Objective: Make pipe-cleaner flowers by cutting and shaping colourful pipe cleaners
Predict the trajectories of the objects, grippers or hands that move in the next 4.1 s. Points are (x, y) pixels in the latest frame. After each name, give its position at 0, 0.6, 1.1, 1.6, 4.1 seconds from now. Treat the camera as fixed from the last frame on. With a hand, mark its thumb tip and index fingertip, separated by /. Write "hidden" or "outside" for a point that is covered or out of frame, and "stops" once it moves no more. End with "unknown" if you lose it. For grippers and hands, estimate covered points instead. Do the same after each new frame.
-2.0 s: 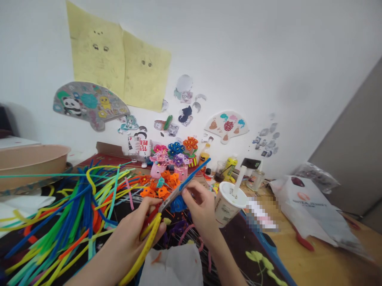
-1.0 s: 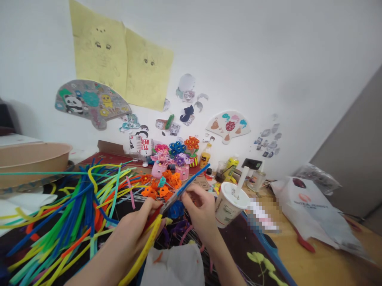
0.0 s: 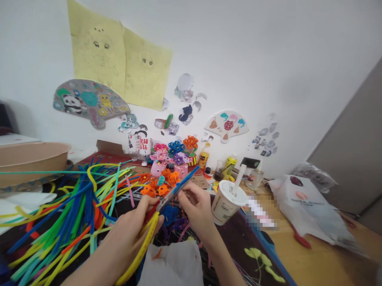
blue pipe-cleaner flower with stem: (176, 194) (177, 197) (174, 198) (174, 200) (166, 222)
right hand: (179, 191)/(178, 199) (183, 188)/(183, 198) (180, 192)/(180, 202) (180, 189)/(183, 199) (172, 204)/(174, 212)

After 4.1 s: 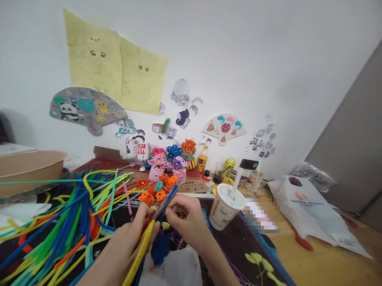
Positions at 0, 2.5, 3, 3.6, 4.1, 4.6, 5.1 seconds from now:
scissors with yellow and red handles: (155, 217) hidden (141, 204) (137, 206) (145, 208) (154, 219) (155, 221)
blue pipe-cleaner flower with stem: (163, 230) hidden (157, 216) (149, 234) (156, 228) (169, 216) (170, 213)

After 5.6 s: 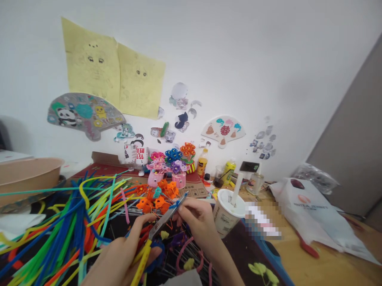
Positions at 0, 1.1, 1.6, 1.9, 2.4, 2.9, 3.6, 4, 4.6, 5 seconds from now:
scissors with yellow and red handles: (152, 234) (147, 227) (146, 230) (153, 233) (153, 234) (154, 236) (144, 226) (142, 225) (139, 224) (131, 220)
blue pipe-cleaner flower with stem: (167, 226) (165, 233) (164, 238) (164, 236) (165, 238) (165, 239) (173, 237) (177, 242) (158, 280) (149, 259)
left hand: (152, 239)/(154, 224) (155, 242)/(149, 210) (155, 236)/(155, 213) (158, 237)/(159, 220) (159, 238)/(159, 220) (159, 239)/(160, 219) (146, 228)/(148, 211) unknown
right hand: (177, 206)/(178, 225) (175, 208)/(176, 221) (177, 205)/(176, 219) (179, 205)/(177, 218) (180, 203)/(177, 216) (179, 205)/(177, 218) (184, 202)/(184, 215) (186, 204)/(187, 215) (170, 226)/(167, 236) (168, 209)/(164, 233)

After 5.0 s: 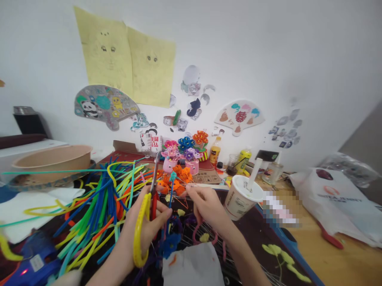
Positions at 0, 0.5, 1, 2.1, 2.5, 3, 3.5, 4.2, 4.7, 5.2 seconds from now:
scissors with yellow and red handles: (152, 195) (149, 176) (141, 173) (131, 177) (138, 182) (137, 181) (137, 181) (145, 185) (151, 189) (148, 179)
blue pipe-cleaner flower with stem: (169, 226) (173, 202) (171, 198) (162, 209) (163, 209) (164, 215) (158, 221) (168, 211) (168, 212) (156, 219)
left hand: (176, 207)/(163, 190) (175, 183)/(161, 171) (171, 180)/(154, 169) (162, 179)/(152, 172) (163, 180)/(155, 182) unknown
right hand: (184, 189)/(181, 208) (179, 202)/(160, 202) (168, 209)/(164, 203) (162, 224)/(154, 215) (159, 236)/(156, 208) (160, 239)/(158, 211) (165, 220)/(151, 216) (160, 244)/(170, 204) (164, 241)/(174, 203) (169, 217)/(153, 213)

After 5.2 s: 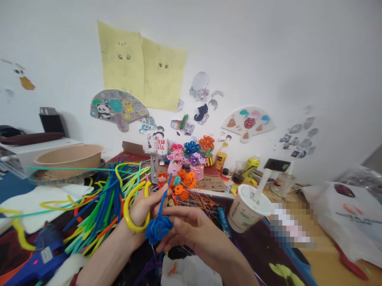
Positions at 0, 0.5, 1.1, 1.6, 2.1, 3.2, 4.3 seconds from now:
scissors with yellow and red handles: (153, 181) (161, 181) (173, 196) (174, 199) (175, 202) (178, 206) (175, 211)
blue pipe-cleaner flower with stem: (159, 222) (185, 192) (195, 186) (195, 186) (198, 191) (195, 196) (193, 200)
left hand: (174, 184)/(168, 181) (171, 185)/(170, 184) (177, 205)/(171, 180) (177, 206)/(173, 184) (180, 211)/(178, 190) (172, 217)/(173, 191) (175, 216)/(174, 197)
right hand: (172, 222)/(156, 216) (184, 203)/(184, 191) (192, 193)/(193, 181) (190, 194)/(192, 181) (203, 186)/(199, 190) (199, 194)/(197, 201) (197, 191)/(198, 199)

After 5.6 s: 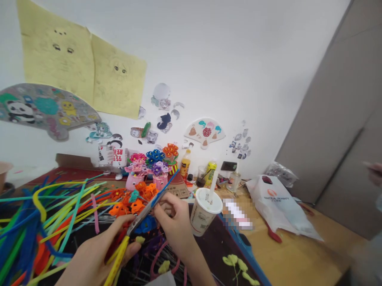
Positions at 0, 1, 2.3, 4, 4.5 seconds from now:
blue pipe-cleaner flower with stem: (148, 217) (146, 217) (143, 225) (146, 221) (146, 223)
left hand: (135, 235)/(137, 224) (135, 241)/(135, 234) (134, 244)/(140, 229) unknown

